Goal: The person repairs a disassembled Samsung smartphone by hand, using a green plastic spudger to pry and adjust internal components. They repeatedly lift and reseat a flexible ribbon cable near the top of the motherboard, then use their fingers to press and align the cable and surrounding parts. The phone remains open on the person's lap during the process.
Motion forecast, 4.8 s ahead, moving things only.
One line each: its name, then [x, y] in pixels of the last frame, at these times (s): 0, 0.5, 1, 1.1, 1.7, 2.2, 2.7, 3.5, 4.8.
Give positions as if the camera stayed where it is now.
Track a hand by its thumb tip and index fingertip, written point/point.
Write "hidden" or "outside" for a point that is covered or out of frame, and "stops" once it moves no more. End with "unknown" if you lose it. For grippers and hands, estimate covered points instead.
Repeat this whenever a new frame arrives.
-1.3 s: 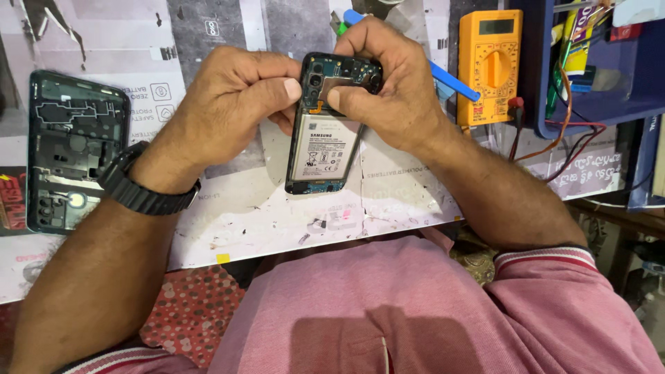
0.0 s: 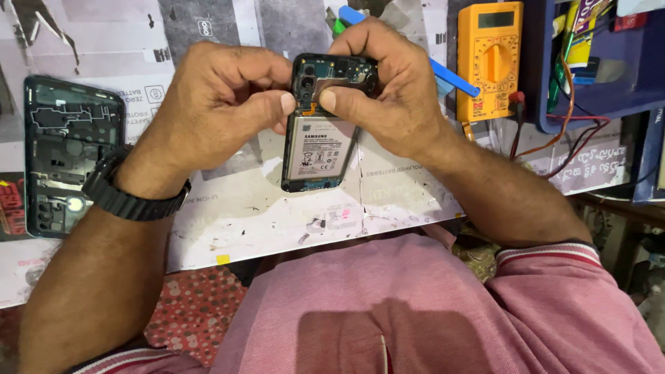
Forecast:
left hand: [290, 101]/[306, 91] [290, 97]/[303, 92] [293, 97]/[296, 99] [293, 96]/[300, 96] [290, 84]/[295, 91] [295, 91]/[296, 93] [296, 94]/[291, 98] [292, 91]/[283, 97] [296, 95]/[279, 98]
right hand: [326, 98]/[338, 73] [325, 100]/[335, 75] [315, 106]/[337, 72] [312, 104]/[336, 70] [308, 90]/[330, 58] [327, 100]/[336, 59] [326, 102]/[339, 73] [323, 98]/[337, 68] [322, 96]/[338, 71]

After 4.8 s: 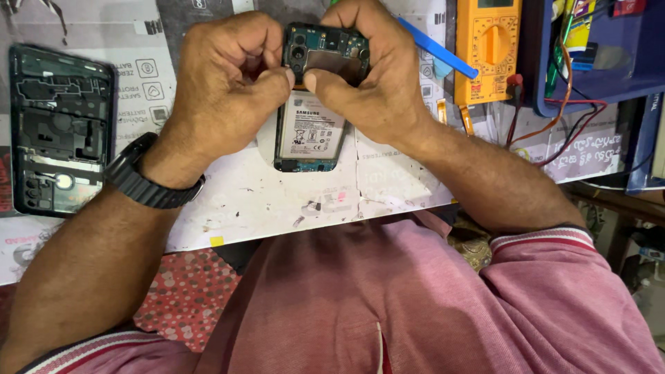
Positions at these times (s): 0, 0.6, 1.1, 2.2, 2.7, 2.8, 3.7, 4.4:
opened Samsung smartphone: [316, 98] [310, 96] [281, 71] [183, 89] [171, 88] [186, 82] [282, 102] [295, 94]
left hand: [287, 72]/[269, 75] [289, 76]/[264, 71] [250, 71]/[234, 77] [167, 70]/[158, 54] [161, 71]/[143, 67] [168, 73]/[149, 72] [265, 93]/[271, 66] [273, 76]/[275, 59]
right hand: [314, 74]/[331, 47] [311, 77]/[315, 39] [306, 68]/[306, 53] [519, 59]/[516, 63] [423, 90]/[419, 73] [421, 84]/[416, 67] [510, 309]/[505, 292] [427, 93]/[425, 79]

